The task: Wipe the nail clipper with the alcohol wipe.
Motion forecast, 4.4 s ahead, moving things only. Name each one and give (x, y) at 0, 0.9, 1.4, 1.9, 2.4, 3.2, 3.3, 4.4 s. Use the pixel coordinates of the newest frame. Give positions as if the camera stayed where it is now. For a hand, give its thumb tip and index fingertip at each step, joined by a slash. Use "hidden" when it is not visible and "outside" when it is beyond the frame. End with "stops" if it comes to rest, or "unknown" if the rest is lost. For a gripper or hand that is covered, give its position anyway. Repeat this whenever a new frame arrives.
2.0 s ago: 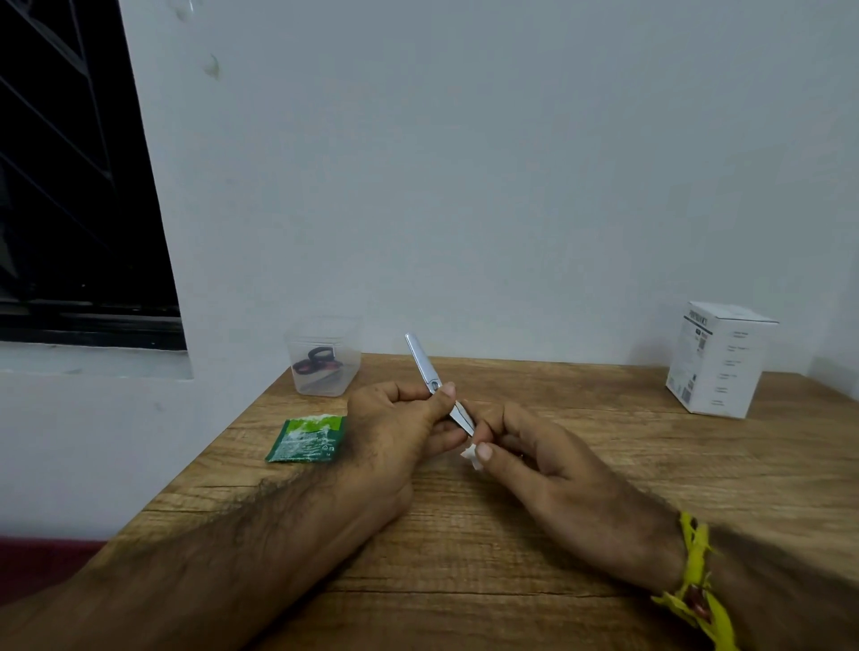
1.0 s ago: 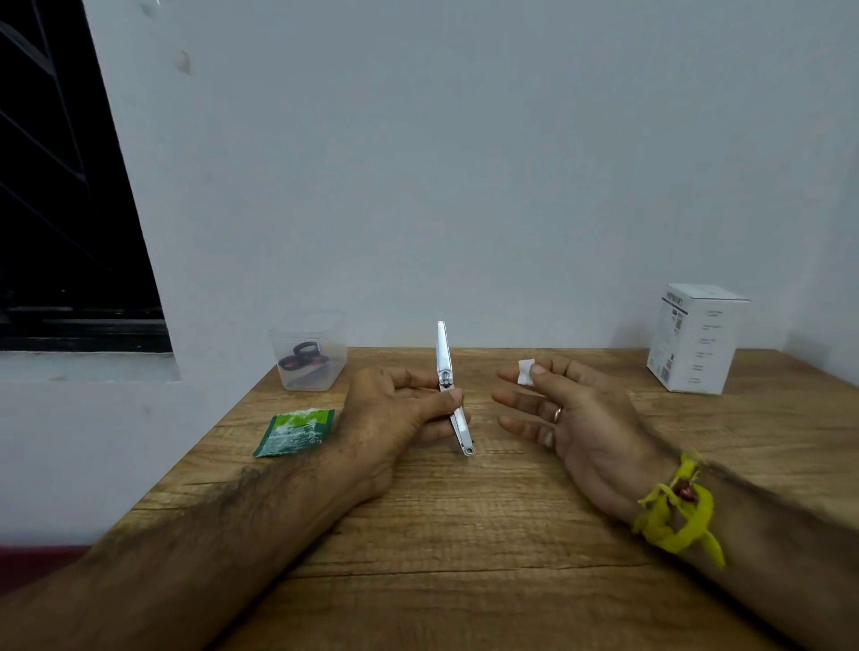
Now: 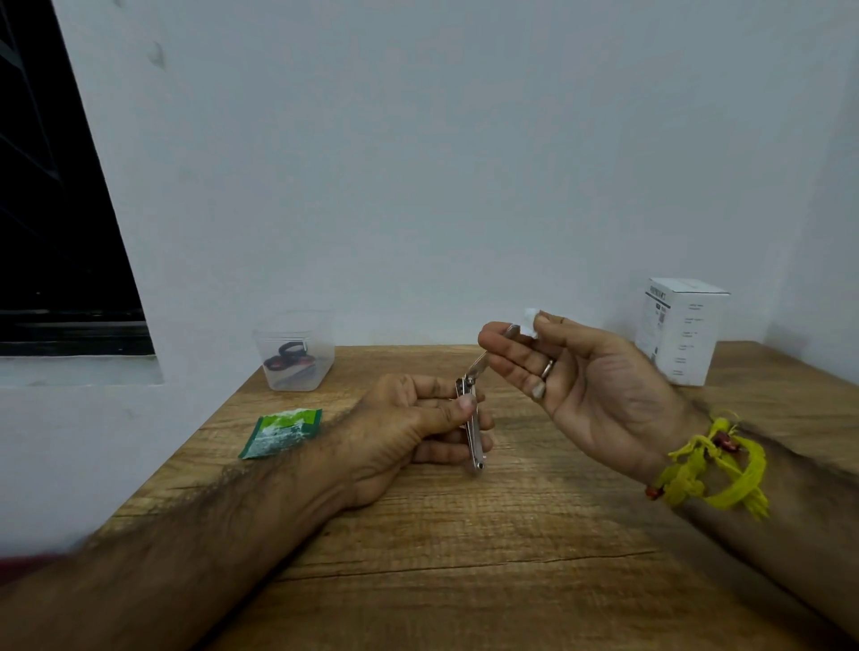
silver nail clipper: (471, 409) (446, 388) (433, 396) (417, 372) (290, 296) hidden hidden hidden
small white alcohol wipe: (530, 322) (503, 373) (489, 381) (458, 360) (447, 355) (443, 357) (442, 357) (408, 366)
green wipe packet: (282, 432) (282, 432) (282, 432) (282, 432) (282, 432) (282, 432) (282, 432) (325, 424)
left hand: (476, 406)/(478, 404) (444, 371)/(445, 364) (442, 381)/(448, 381) (418, 387)/(414, 366) (291, 292)/(270, 290) (311, 305)/(291, 296) (315, 294)/(304, 291) (349, 438)/(325, 385)
right hand: (532, 323)/(525, 323) (506, 371)/(495, 372) (492, 375)/(489, 379) (462, 356)/(458, 362) (451, 352)/(451, 357) (450, 355)/(446, 357) (445, 354)/(444, 358) (415, 361)/(410, 364)

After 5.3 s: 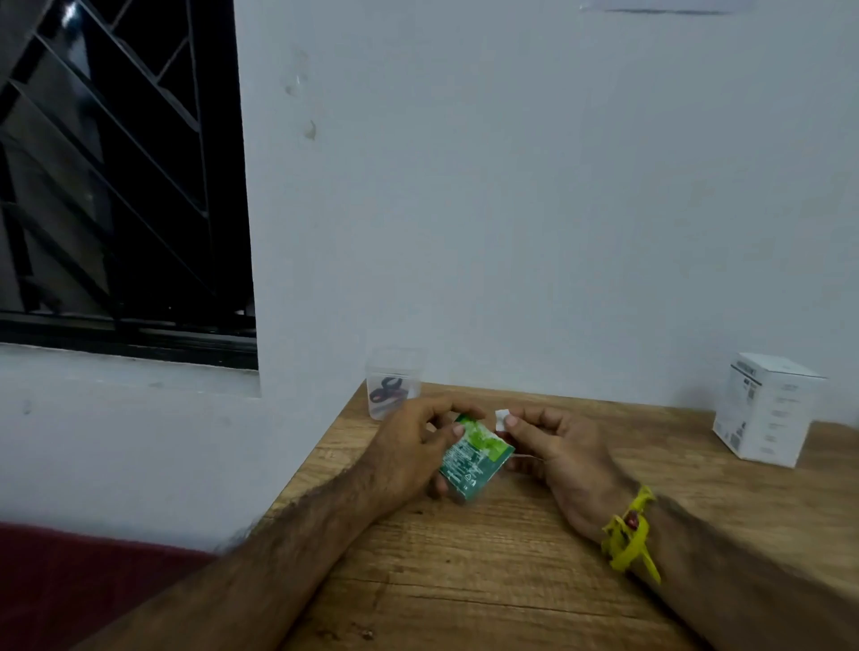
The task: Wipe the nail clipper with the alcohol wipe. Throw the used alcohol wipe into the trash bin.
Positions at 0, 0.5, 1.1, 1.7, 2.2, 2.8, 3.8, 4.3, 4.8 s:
green wipe packet: (474, 458) (475, 455) (480, 452) (479, 439) (480, 443) (553, 462) hidden hidden hidden
left hand: (460, 421)/(483, 412) (459, 417)/(485, 401) (470, 421)/(497, 416) (471, 419)/(483, 405) (470, 417)/(471, 397) (511, 446)/(508, 404) outside outside outside
right hand: (503, 423)/(498, 419) (509, 417)/(505, 416) (508, 417)/(503, 418) (497, 426)/(492, 434) (493, 430)/(495, 410) (590, 459)/(594, 450) unknown

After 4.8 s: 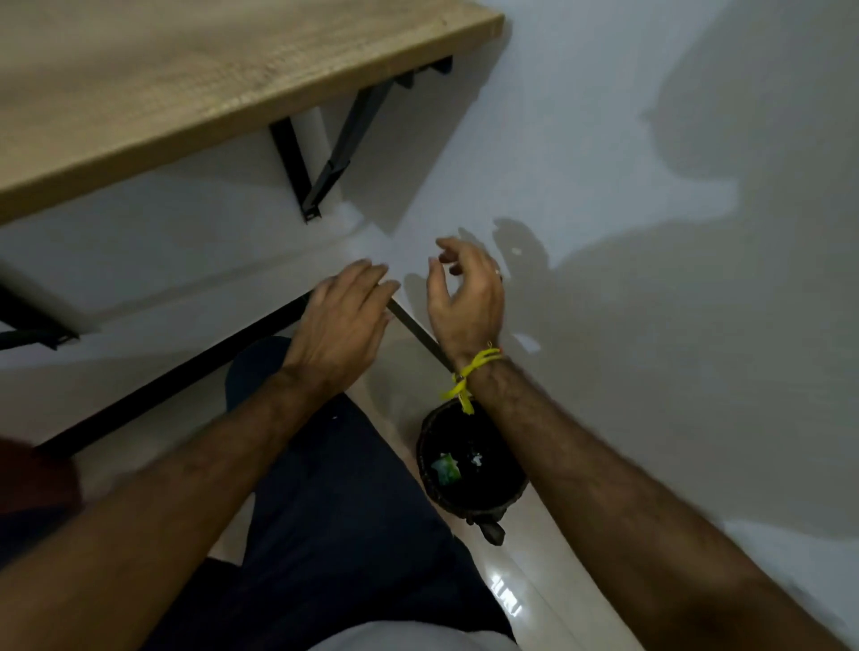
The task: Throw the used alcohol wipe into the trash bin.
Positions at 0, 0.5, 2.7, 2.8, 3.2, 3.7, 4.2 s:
left hand: (380, 318)/(385, 284) outside outside outside outside outside outside
right hand: (439, 262)/(441, 245) outside unknown

